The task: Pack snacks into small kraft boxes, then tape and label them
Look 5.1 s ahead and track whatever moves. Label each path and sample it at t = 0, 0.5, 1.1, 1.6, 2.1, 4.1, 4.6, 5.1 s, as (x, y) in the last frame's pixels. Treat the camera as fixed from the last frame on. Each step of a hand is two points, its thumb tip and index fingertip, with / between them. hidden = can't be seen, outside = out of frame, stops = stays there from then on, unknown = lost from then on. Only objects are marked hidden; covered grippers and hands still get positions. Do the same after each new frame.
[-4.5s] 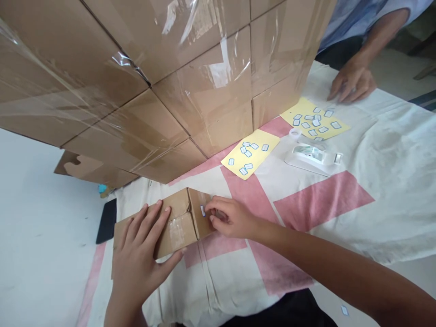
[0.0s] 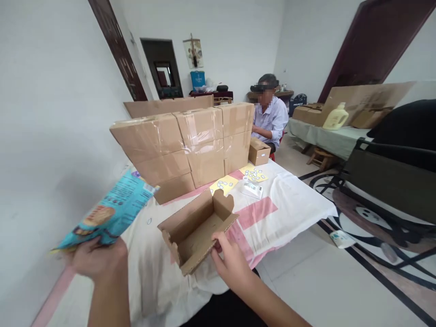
small kraft box: (198, 232) (202, 230) (194, 240) (197, 244) (196, 235) hidden (213, 228) (236, 217)
blue snack bag: (109, 213) (205, 228) (205, 228) hidden hidden hidden hidden hidden
strip of clear tape: hidden hidden hidden hidden hidden (260, 192) (253, 203) (227, 208)
left hand: (105, 228)/(88, 229) (162, 238)/(165, 229) (158, 240)/(167, 233) (172, 255)/(179, 246) (169, 245)/(177, 236) unknown
right hand: (216, 248)/(211, 241) (250, 212)/(250, 198) (226, 230)/(226, 208) (248, 186)/(246, 184) (256, 190)/(257, 186) (259, 195)/(260, 197) (253, 201)/(255, 206) (225, 208)/(231, 212)

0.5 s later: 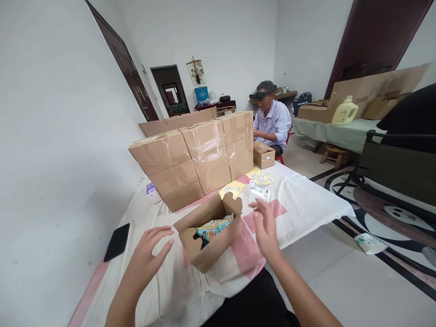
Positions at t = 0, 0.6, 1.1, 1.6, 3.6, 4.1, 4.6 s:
small kraft box: (210, 232) (204, 242) (207, 246) (206, 238) hidden (223, 233) (246, 221)
strip of clear tape: hidden hidden hidden hidden (267, 194) (259, 205) (233, 211)
left hand: (175, 239)/(178, 231) (172, 242)/(180, 236) (185, 255)/(191, 248) (181, 247)/(189, 239) unknown
right hand: (253, 212)/(252, 200) (232, 231)/(231, 210) (253, 188)/(251, 187) (263, 193)/(264, 189) (267, 198)/(267, 200) (259, 203)/(261, 208) (231, 211)/(236, 214)

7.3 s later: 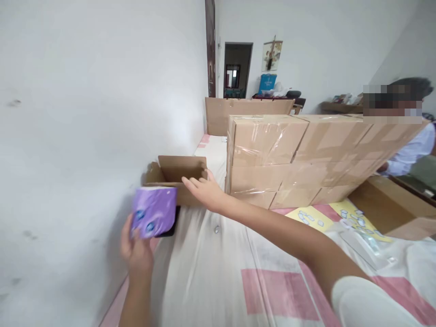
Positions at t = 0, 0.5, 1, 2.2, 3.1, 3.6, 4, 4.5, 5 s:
small kraft box: (178, 180) outside outside outside outside outside outside (325, 325) outside
strip of clear tape: hidden hidden hidden hidden hidden hidden (404, 325) (357, 301) outside
right hand: (204, 189)/(184, 182) outside outside (403, 226)/(395, 226) (396, 265)/(409, 275) (392, 273)/(407, 284) (416, 326)/outside (377, 326)/(338, 255) outside/(366, 306)

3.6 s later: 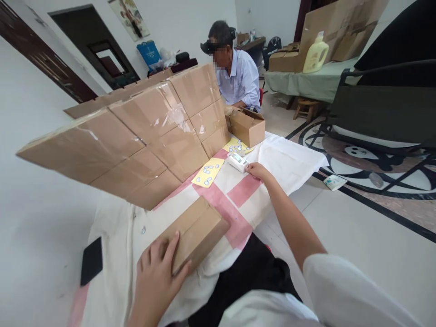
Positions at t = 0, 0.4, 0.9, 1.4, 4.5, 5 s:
small kraft box: (189, 236) (201, 224) (203, 215) (210, 224) (249, 127) (249, 127)
pink and white packet: hidden hidden hidden hidden (137, 178) (129, 191)
strip of clear tape: hidden (225, 199) (203, 206) (214, 216) hidden hidden
left hand: (186, 256)/(179, 232) (197, 259)/(182, 236) (201, 259)/(184, 235) (194, 266)/(191, 239) (129, 172)/(133, 176) unknown
right hand: (246, 168)/(250, 169) (228, 195)/(230, 196) (203, 214)/(194, 188) (223, 238)/(213, 204) unknown

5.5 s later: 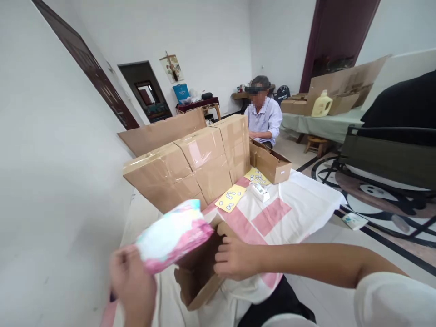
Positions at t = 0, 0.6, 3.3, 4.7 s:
small kraft box: (203, 268) (211, 257) (213, 246) hidden
pink and white packet: (174, 236) (212, 261) hidden hidden
left hand: (135, 252)/(139, 255) (210, 264)/(207, 264) (205, 257)/(201, 240) unknown
right hand: (218, 271)/(219, 268) (229, 261)/(232, 256) (263, 186)/(265, 186) (269, 202)/(275, 202)

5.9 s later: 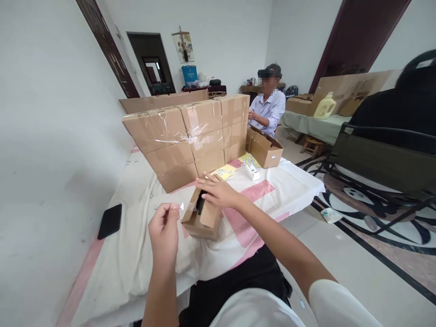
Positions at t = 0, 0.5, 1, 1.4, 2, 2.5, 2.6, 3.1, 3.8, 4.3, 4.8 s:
small kraft box: (203, 213) (207, 209) (209, 206) (209, 207) (206, 208) (209, 208) (208, 208) (208, 206) (208, 209) (211, 199) (253, 202)
strip of clear tape: (179, 207) (203, 202) (202, 200) (201, 198) (200, 196) (205, 196) (201, 194) hidden hidden hidden hidden
left hand: (175, 206)/(177, 216) (201, 201)/(200, 208) (201, 204)/(198, 211) (198, 202)/(196, 209) (196, 191)/(195, 194) (205, 194)/(200, 201) (204, 193)/(199, 200) (202, 193)/(200, 199) (201, 195)/(198, 202) (199, 195)/(198, 202) (245, 189)/(240, 196)
right hand: (205, 197)/(198, 189) (205, 194)/(197, 186) (203, 206)/(196, 192) (202, 206)/(197, 193) (207, 198)/(199, 190) (211, 197)/(204, 181) (211, 197)/(204, 182) (205, 197)/(202, 188) (206, 201)/(202, 190) (206, 203)/(204, 192) (260, 225)/(261, 197)

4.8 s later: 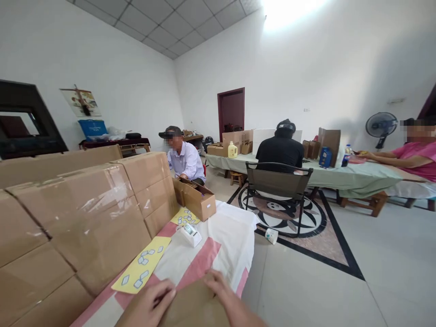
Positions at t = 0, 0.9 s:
small kraft box: (194, 307) (211, 201)
left hand: (177, 288)/(173, 307) (192, 284)/(187, 285)
right hand: outside/(204, 283) (215, 204)/(223, 196)

